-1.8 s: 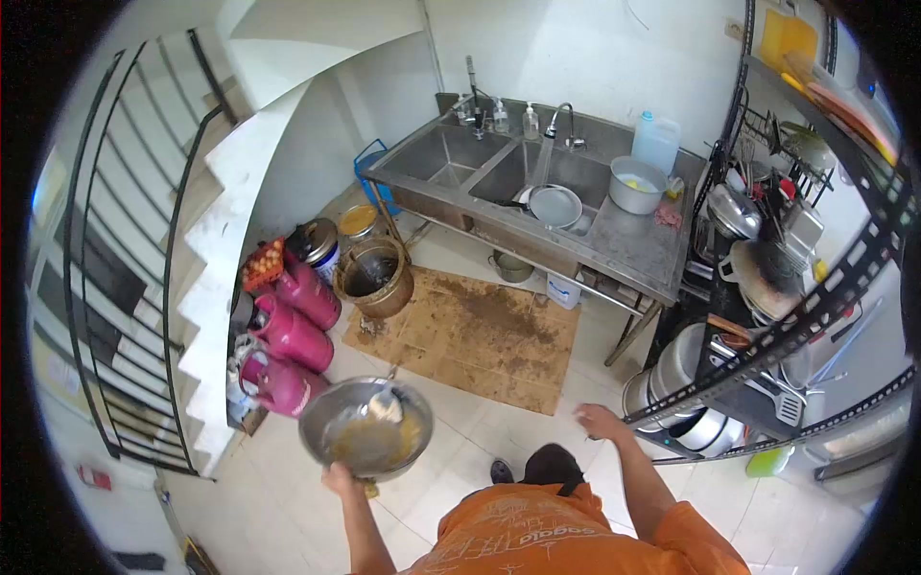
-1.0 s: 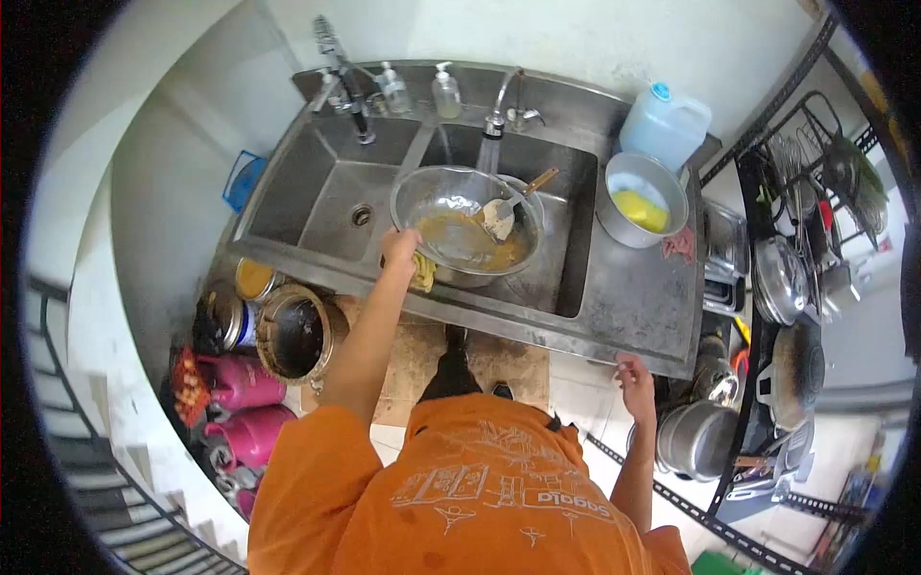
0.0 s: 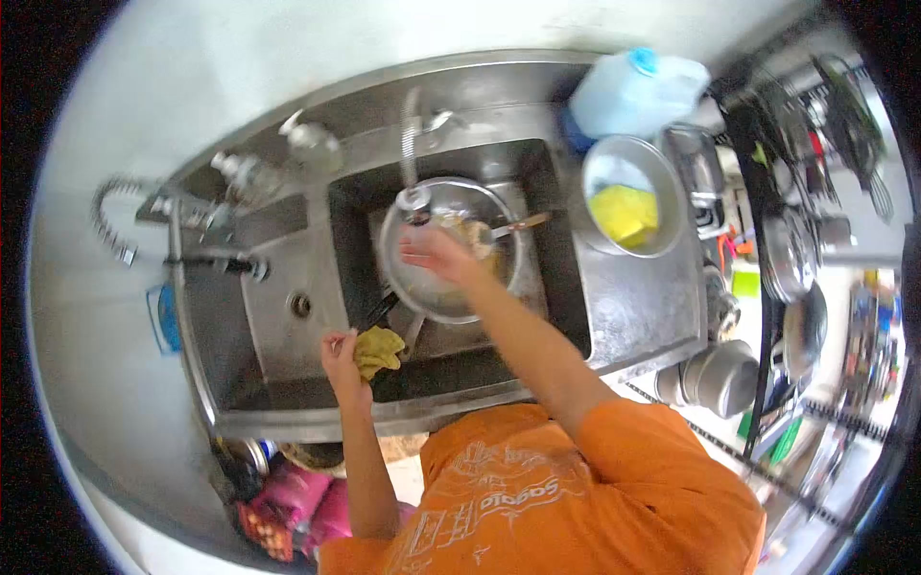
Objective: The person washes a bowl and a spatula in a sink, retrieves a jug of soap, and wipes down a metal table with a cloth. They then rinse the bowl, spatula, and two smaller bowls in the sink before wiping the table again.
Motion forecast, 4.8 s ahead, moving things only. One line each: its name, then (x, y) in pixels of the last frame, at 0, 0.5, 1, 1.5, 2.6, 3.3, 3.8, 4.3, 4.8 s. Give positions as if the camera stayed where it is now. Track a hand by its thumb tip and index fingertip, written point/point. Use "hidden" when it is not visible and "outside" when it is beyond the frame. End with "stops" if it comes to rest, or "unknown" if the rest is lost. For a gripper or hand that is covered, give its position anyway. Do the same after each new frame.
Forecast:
yellow cloth: (377, 351) (422, 243) (430, 251) (451, 269) (459, 255) (297, 341) (290, 276) stops
left hand: (353, 332)/(345, 335) (419, 231)/(413, 220) (410, 251)/(426, 241) (408, 237)/(412, 236) (419, 266)/(418, 255) (252, 375)/(245, 358) (240, 320)/(236, 315) (288, 329)/(286, 322) (443, 428)/(443, 419)
right hand: (418, 231)/(408, 234) (447, 238)/(444, 236) (430, 224)/(431, 225) (440, 256)/(440, 250) (449, 137)/(445, 125) (501, 299)/(500, 297) (510, 384)/(511, 376) (545, 509)/(554, 500) (473, 566)/(475, 562)

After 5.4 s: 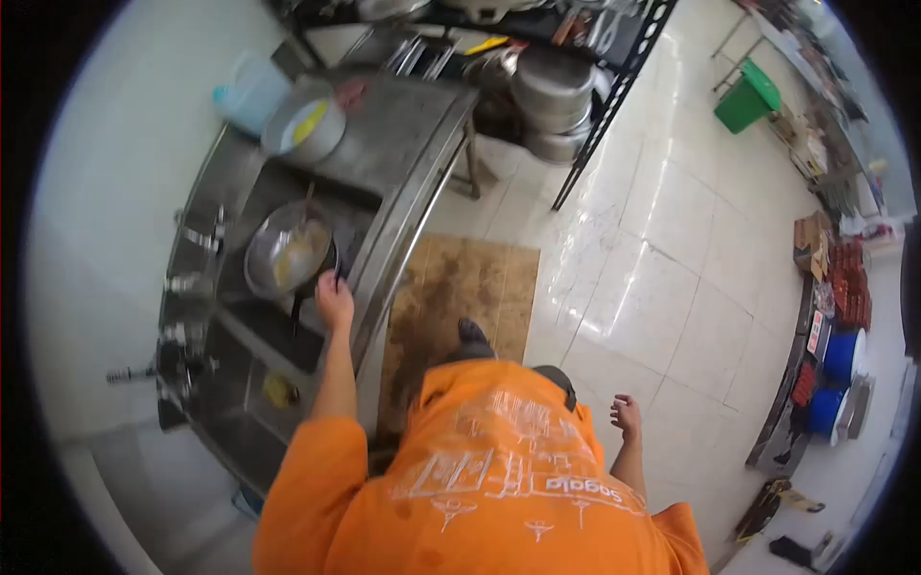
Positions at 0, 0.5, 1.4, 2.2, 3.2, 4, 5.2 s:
jug of green soap: hidden hidden (577, 40) (577, 40) (587, 52) (680, 125) (428, 139)
white jug cap: hidden hidden (575, 19) (575, 19) (577, 43) (689, 141) (364, 91)
left hand: (341, 283)/(333, 274) (477, 195)/(473, 177) (587, 198)/(583, 207) (671, 112)/(672, 120) (744, 99)/(747, 104) (759, 143)/(757, 144) (631, 488)/(628, 487)
right hand: (614, 405)/(614, 399) (664, 378)/(664, 373) (758, 191)/(756, 191) (632, 3)/(630, 4) (593, 48)/(592, 49) (694, 121)/(680, 121) (428, 96)/(438, 99)

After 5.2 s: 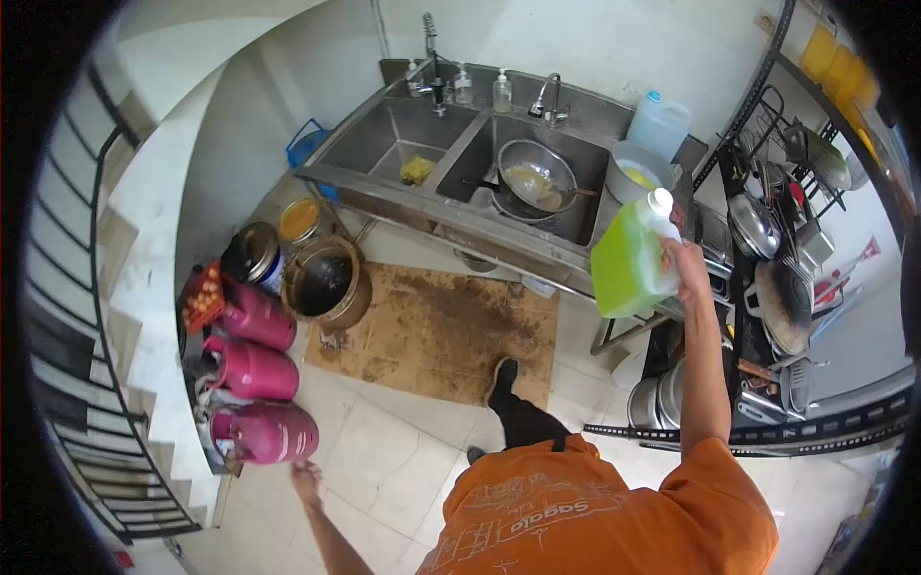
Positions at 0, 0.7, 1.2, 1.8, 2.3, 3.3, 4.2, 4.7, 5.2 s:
metal spatula with wooden handle: (567, 191) (567, 191) (567, 191) (541, 168) (534, 158) (534, 148) (533, 155) (528, 156) (589, 148)
jug of green soap: (635, 259) (657, 222) (661, 230) stops
white jug cap: (661, 198) (686, 175) stops
left hand: (309, 465)/(310, 463) (462, 176)/(465, 174) (550, 127)/(553, 116) (544, 144)/(550, 141) (530, 155)/(535, 150) (531, 125)/(530, 120) (535, 142)/(540, 137) (523, 135)/(525, 140) (531, 155)/(532, 159)
right hand: (663, 240)/(663, 250) (676, 189)/(683, 196) (568, 176)/(571, 164) (539, 168)/(544, 170) (532, 155)/(538, 158) (535, 143)/(532, 151) (529, 148)/(527, 151) (529, 147)/(526, 152) (593, 155)/(597, 152)

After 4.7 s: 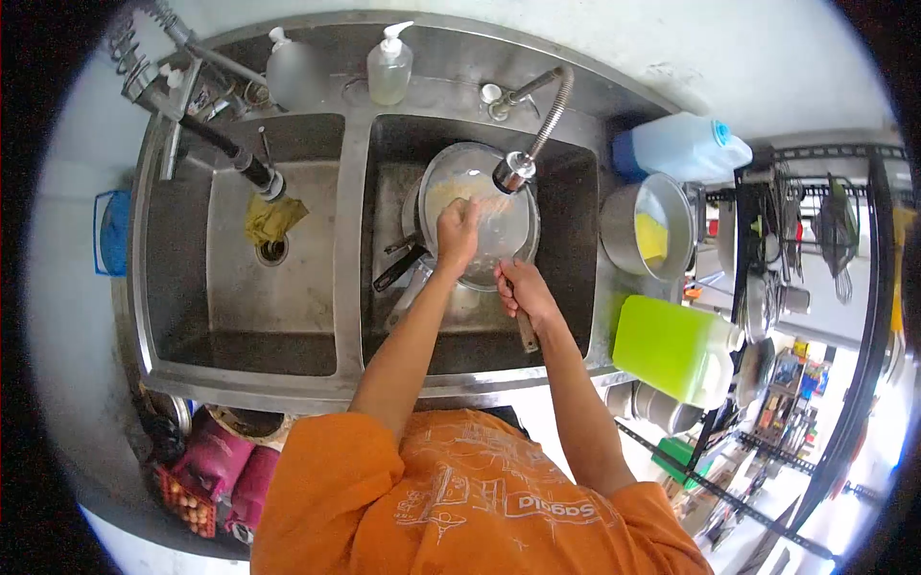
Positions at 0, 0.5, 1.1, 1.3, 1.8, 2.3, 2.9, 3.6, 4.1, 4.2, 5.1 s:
metal spatula with wooden handle: (511, 290) (645, 333) (772, 381) (770, 376) (769, 349) (741, 353) (778, 368) (506, 249) hidden hidden hidden
white plastic seal ring: hidden hidden hidden hidden hidden (737, 343) (750, 284) (466, 273) (513, 199) (547, 210) (477, 191)
left hand: (472, 202)/(473, 202) (470, 189)/(471, 191) (701, 343)/(725, 310) (712, 360)/(734, 320) (716, 361)/(738, 328) (733, 353)/(744, 328) (750, 274)/(740, 282) (460, 261)/(468, 270) (521, 216)/(517, 210) (553, 234)/(557, 222) (479, 163)/(484, 169)
right hand: (505, 261)/(501, 276) (650, 364)/(652, 341) (772, 397)/(774, 392) (768, 392)/(771, 388) (772, 349)/(772, 356) (742, 351)/(734, 366) (773, 367)/(762, 376) (506, 256)/(510, 239) (525, 208)/(508, 201) (543, 209)/(529, 203) (508, 192)/(490, 197)

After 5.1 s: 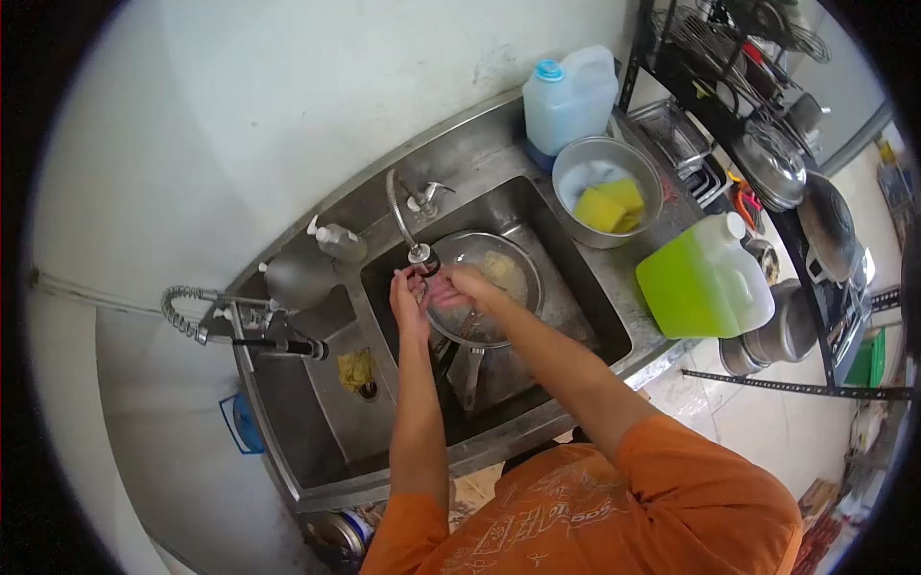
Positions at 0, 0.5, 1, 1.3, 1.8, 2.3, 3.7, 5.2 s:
left hand: (401, 270)/(414, 268) (449, 196)/(460, 197) (439, 181)/(446, 189) (437, 165)/(441, 165) (581, 226)/(574, 218) (727, 241)/(737, 205) (548, 314)/(542, 329) (501, 356)/(498, 364)
right hand: (440, 271)/(437, 281) (735, 221)/(741, 212) (725, 231)/(739, 219) (734, 243)/(734, 225) (744, 206)/(739, 216) (756, 233)/(752, 213) (733, 241)/(738, 217) (545, 54)/(547, 62)

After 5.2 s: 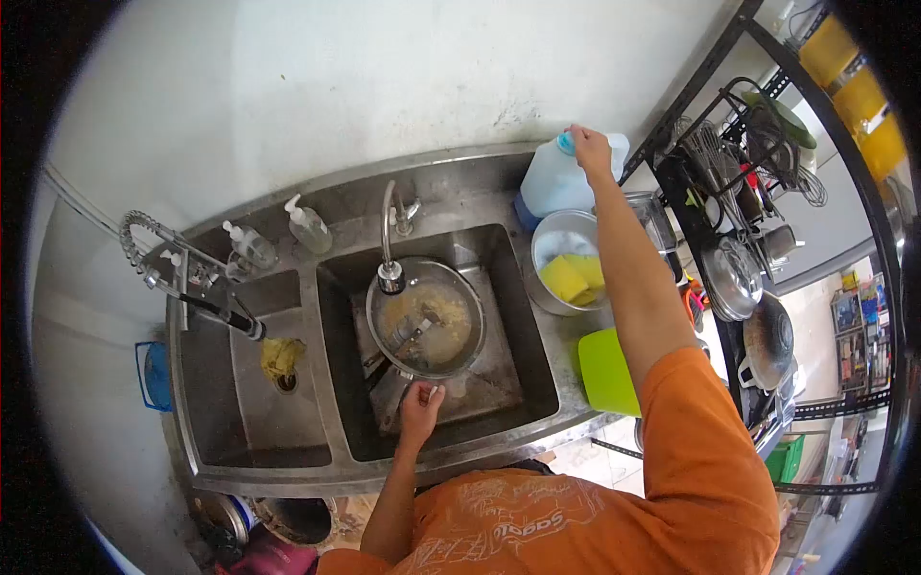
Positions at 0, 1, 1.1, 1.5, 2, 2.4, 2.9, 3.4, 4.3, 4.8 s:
jug of green soap: (616, 371) (635, 356) (626, 357) (526, 383) (377, 369) (340, 345) (395, 349) (572, 408) (641, 368) (635, 353)
white jug cap: hidden hidden hidden hidden hidden hidden hidden (490, 373) (638, 323) (676, 307)
left hand: (440, 389)/(434, 396) (528, 371)/(522, 384) (513, 371)/(515, 382) (448, 396)/(451, 383) (268, 399)/(279, 382) (238, 384)/(249, 363) (271, 356)/(288, 355) (518, 393)/(505, 359) (679, 318)/(672, 315) (688, 287)/(676, 288)
right hand: (574, 125)/(570, 133) (666, 392)/(678, 375) (649, 398)/(661, 378) (483, 443)/(468, 415) (244, 386)/(234, 372) (204, 367)/(196, 352) (269, 398)/(252, 366) (557, 442)/(581, 417) (692, 370)/(707, 356) (690, 367)/(706, 353)

